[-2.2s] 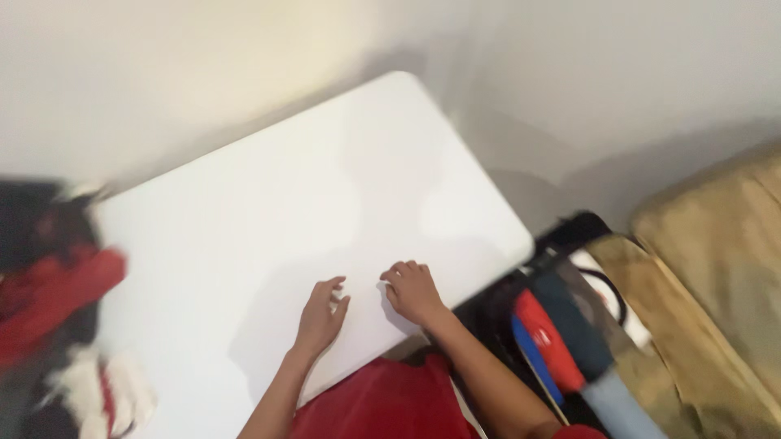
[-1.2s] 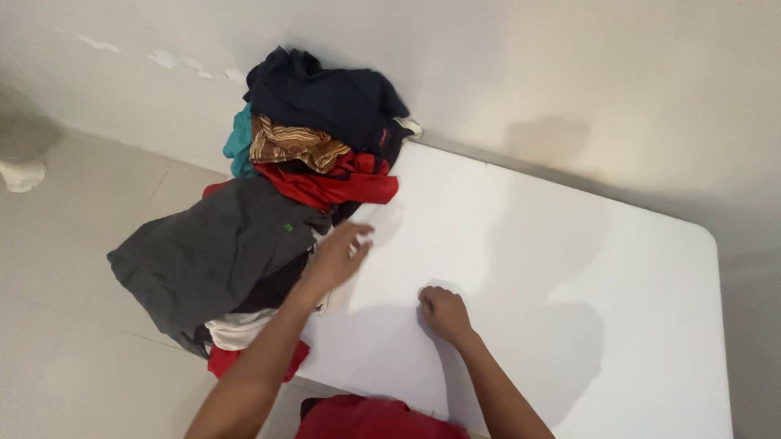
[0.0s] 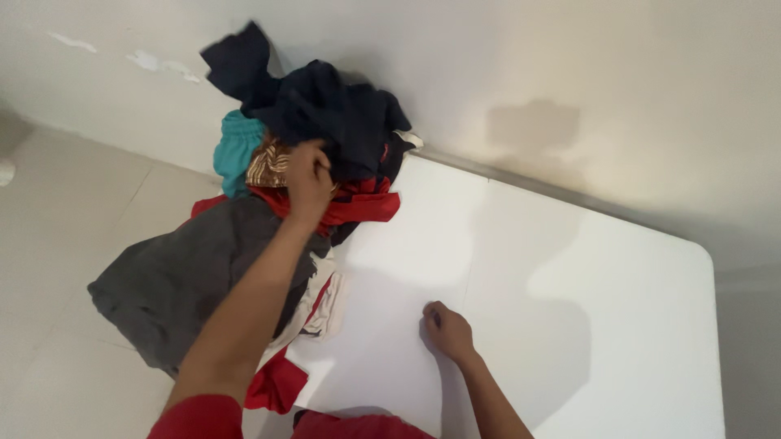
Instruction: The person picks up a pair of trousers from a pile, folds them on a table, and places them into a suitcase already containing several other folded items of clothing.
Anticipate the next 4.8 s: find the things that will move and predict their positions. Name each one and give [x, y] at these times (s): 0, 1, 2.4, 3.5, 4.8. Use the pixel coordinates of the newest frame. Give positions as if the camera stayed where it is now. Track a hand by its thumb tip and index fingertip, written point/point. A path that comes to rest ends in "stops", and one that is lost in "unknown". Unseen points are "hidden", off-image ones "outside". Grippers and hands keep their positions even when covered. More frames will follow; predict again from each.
navy blue trousers: [315, 110] [454, 186] [573, 290] [527, 331] [497, 309]
teal garment: [237, 149] [237, 149] [311, 156] [310, 126] [310, 126]
left hand: [319, 163]/[320, 158] [319, 190]/[285, 144] [359, 189]/[340, 130] [487, 289]/[469, 280] [474, 271]/[464, 255]
right hand: [430, 318]/[428, 313] [549, 219]/[536, 202] [598, 311]/[593, 305] [626, 416]/[608, 409] [575, 398]/[610, 361]

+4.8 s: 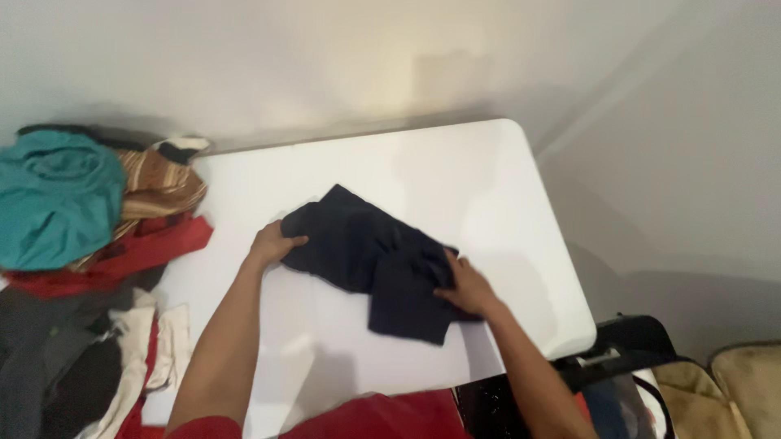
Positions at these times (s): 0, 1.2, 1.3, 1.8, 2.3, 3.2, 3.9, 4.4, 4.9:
navy blue trousers: [378, 256] [352, 211] [354, 217] [346, 271] [352, 286] [351, 269] [363, 283] [355, 287] [354, 288]
left hand: [307, 241]/[296, 232] [170, 251]/[155, 246] [174, 284]/[169, 275] [193, 364]/[193, 352] [210, 323]/[208, 309] [319, 292]/[308, 268] [244, 259]/[229, 241] [245, 256]/[237, 246] [332, 309]/[336, 292]
right hand: [436, 293]/[447, 246] [584, 205]/[588, 191] [597, 218]/[601, 207] [608, 285]/[616, 261] [516, 275]/[514, 256] [500, 245]/[501, 216] [473, 229]/[480, 205] [470, 229]/[477, 207] [540, 180]/[555, 170]

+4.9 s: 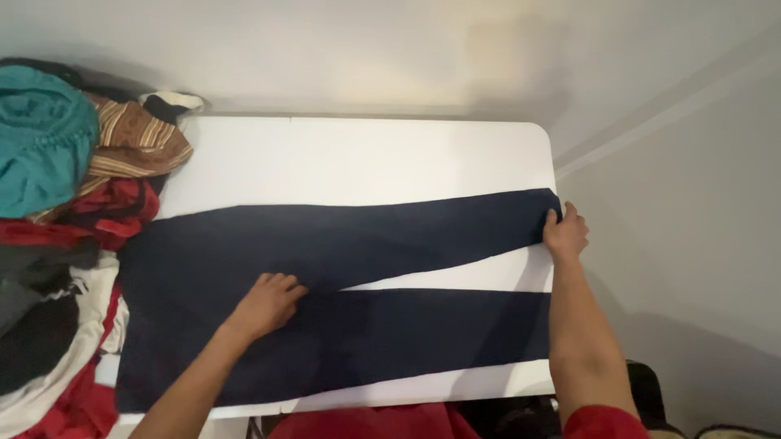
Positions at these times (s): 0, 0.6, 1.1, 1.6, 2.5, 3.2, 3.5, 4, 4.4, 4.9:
navy blue trousers: [323, 290] [340, 286] [341, 279] [348, 273] [344, 272] [347, 266] [347, 266] [342, 274] [341, 277] [336, 280]
left hand: [297, 308]/[304, 290] [303, 264]/[303, 256] [334, 236]/[329, 212] [432, 230]/[424, 195] [433, 236]/[421, 194] [433, 236]/[420, 193] [434, 233]/[420, 191] [434, 234]/[421, 192] [435, 235]/[422, 193] [437, 240]/[421, 193]
right hand: [550, 210]/[568, 201] [543, 189]/[557, 184] [542, 181]/[564, 168] [456, 214]/[459, 186] [563, 177]/[567, 185] [443, 222]/[445, 191] [524, 197]/[537, 169] [559, 171]/[565, 176] [566, 176]/[566, 190] [457, 213]/[464, 182]

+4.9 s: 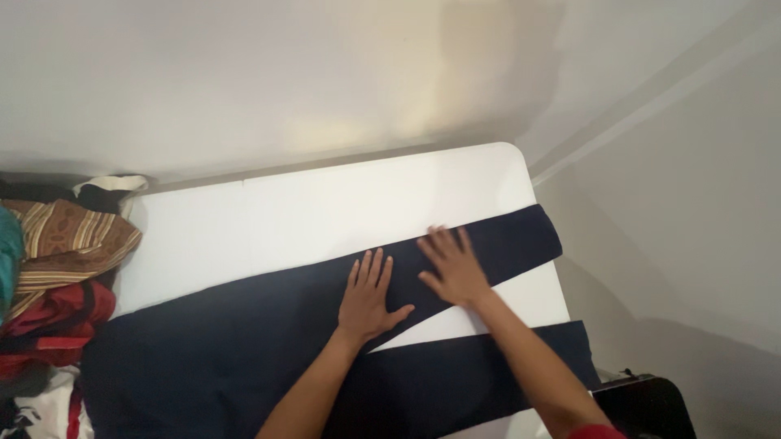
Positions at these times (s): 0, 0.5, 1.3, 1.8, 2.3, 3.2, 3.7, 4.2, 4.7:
left hand: [411, 307]/[387, 257] [411, 310]/[385, 260] [414, 311]/[380, 258] [411, 313]/[377, 259] [354, 294]/[345, 266] [326, 309]/[305, 273] [321, 310]/[297, 274] [237, 317]/[227, 288] [125, 345]/[96, 313]
right hand: [430, 270]/[433, 235] [512, 234]/[524, 206] [525, 249]/[546, 229] [422, 266]/[425, 236] [370, 287]/[373, 254] [468, 247]/[490, 219] [401, 294]/[410, 266] [328, 291]/[343, 258] [316, 292]/[330, 260]

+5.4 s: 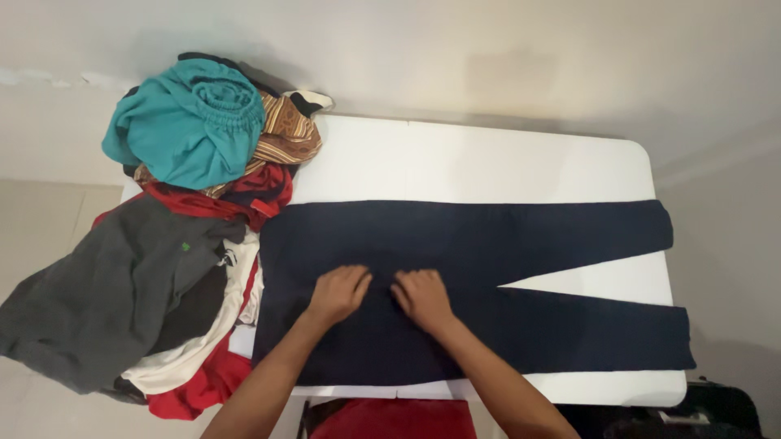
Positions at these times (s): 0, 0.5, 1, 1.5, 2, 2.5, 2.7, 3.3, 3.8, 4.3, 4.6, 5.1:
left hand: [368, 278]/[365, 270] [402, 288]/[404, 274] [417, 319]/[419, 279] [508, 353]/[517, 327] [520, 373]/[523, 325] [538, 359]/[536, 311] [538, 367]/[534, 311] [450, 334]/[445, 301] [307, 367]/[284, 334] [290, 301]/[281, 282] [300, 284]/[293, 282] [298, 286]/[294, 270]
right hand: [389, 297]/[393, 280] [415, 318]/[419, 290] [563, 330]/[580, 306] [691, 328]/[689, 334] [681, 323]/[681, 335] [604, 335]/[615, 307] [641, 333]/[660, 311] [467, 327]/[472, 295] [458, 333]/[462, 299] [369, 258]/[373, 244] [369, 247]/[377, 243] [364, 250]/[374, 241]

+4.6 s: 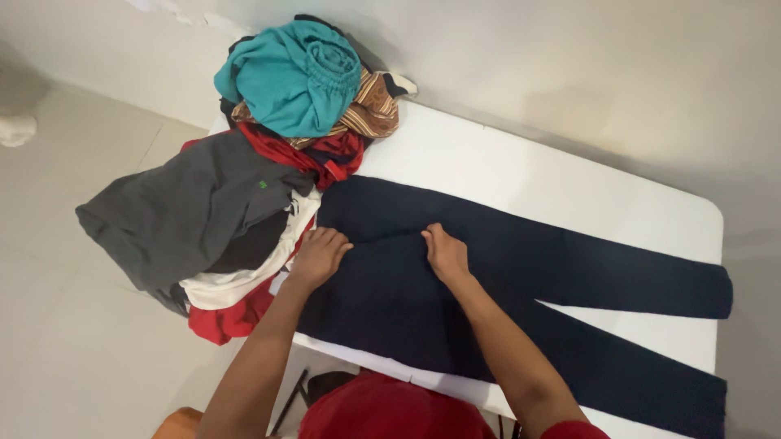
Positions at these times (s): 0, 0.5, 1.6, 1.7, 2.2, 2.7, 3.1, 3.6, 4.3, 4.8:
left hand: [351, 245]/[344, 242] [351, 246]/[351, 231] [329, 245]/[304, 239] [327, 246]/[298, 243] [329, 260]/[308, 284] [335, 243]/[322, 247] [336, 254]/[334, 240] [328, 233]/[312, 220] [381, 297]/[385, 266] [395, 309]/[406, 273]
right hand: [423, 230]/[430, 229] [417, 232]/[429, 226] [388, 268]/[401, 236] [389, 269]/[402, 236] [394, 269]/[406, 236] [396, 270]/[407, 237] [394, 268]/[406, 235] [369, 293]/[378, 258] [469, 322]/[493, 298] [600, 381]/[628, 373]

